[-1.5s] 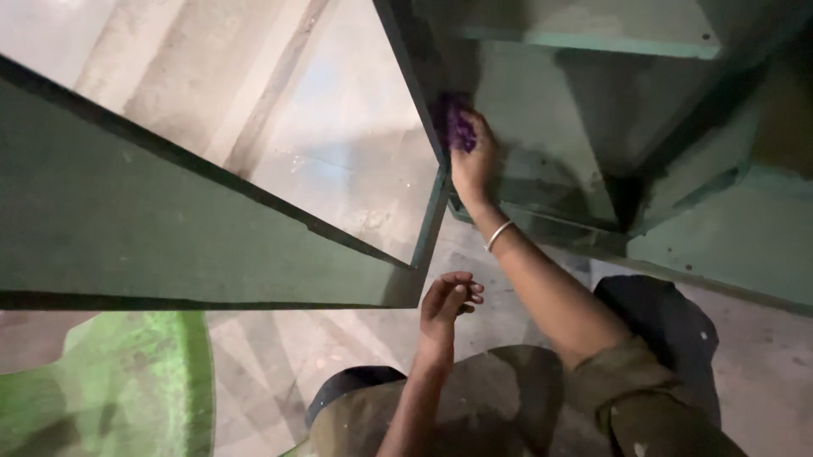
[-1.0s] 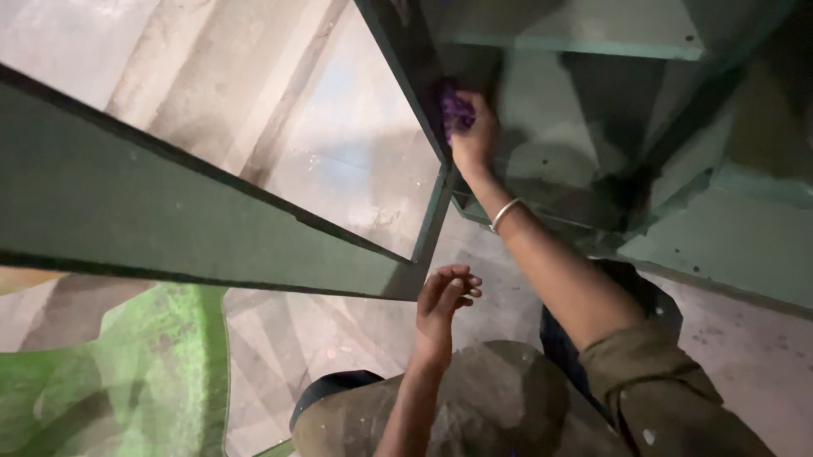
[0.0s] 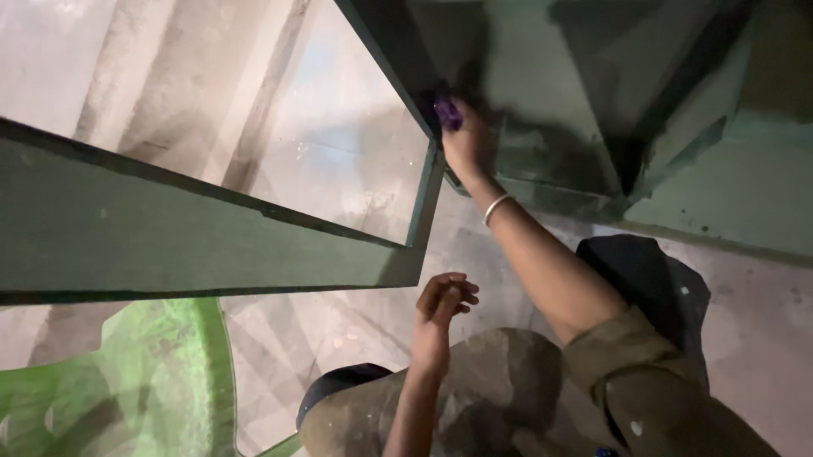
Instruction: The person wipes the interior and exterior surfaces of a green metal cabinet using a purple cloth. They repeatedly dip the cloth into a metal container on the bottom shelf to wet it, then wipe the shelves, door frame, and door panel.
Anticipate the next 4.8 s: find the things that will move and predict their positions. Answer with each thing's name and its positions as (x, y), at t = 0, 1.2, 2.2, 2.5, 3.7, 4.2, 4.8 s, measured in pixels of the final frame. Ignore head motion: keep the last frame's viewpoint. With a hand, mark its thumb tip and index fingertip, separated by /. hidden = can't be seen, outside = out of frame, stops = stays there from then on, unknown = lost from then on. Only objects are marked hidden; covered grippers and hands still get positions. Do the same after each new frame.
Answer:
purple cloth: (447, 110) (453, 129) (468, 126) (439, 189) (381, 277) (274, 281) (80, 228)
left hand: (455, 289)/(464, 278) (444, 304)/(452, 293) (437, 308)/(445, 302) (440, 303)/(449, 300) (296, 321)/(312, 295) (254, 336)/(289, 309) (274, 326)/(295, 305)
right hand: (442, 105)/(451, 87) (456, 133)/(460, 117) (463, 133)/(471, 121) (444, 198)/(449, 170) (376, 292)/(383, 262) (268, 331)/(269, 295) (174, 284)/(98, 285)

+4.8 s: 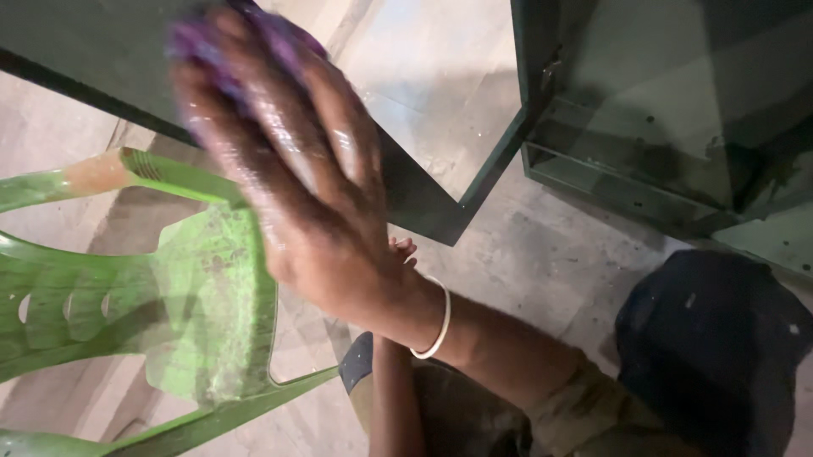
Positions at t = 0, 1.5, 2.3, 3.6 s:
purple cloth: (241, 53) (747, 344) outside hidden
left hand: (357, 258)/(380, 241) (543, 335)/(589, 344) outside unknown
right hand: (314, 170)/(255, 135) (778, 343)/(773, 313) outside unknown

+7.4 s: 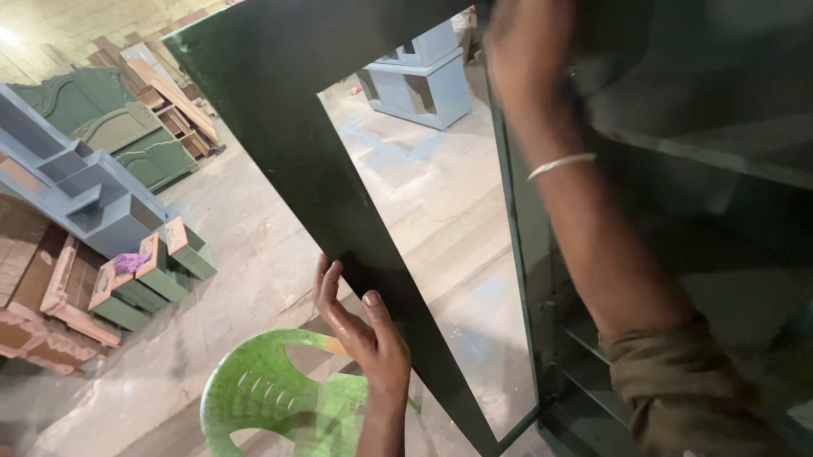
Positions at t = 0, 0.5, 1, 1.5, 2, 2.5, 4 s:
purple cloth: hidden hidden hidden (315, 49) (501, 87) (519, 70) hidden
left hand: (367, 291)/(336, 266) (368, 289)/(339, 266) (380, 292)/(337, 268) (380, 296)/(334, 270) (458, 311)/(436, 275) (459, 306)/(452, 277) (499, 311)/(499, 291)

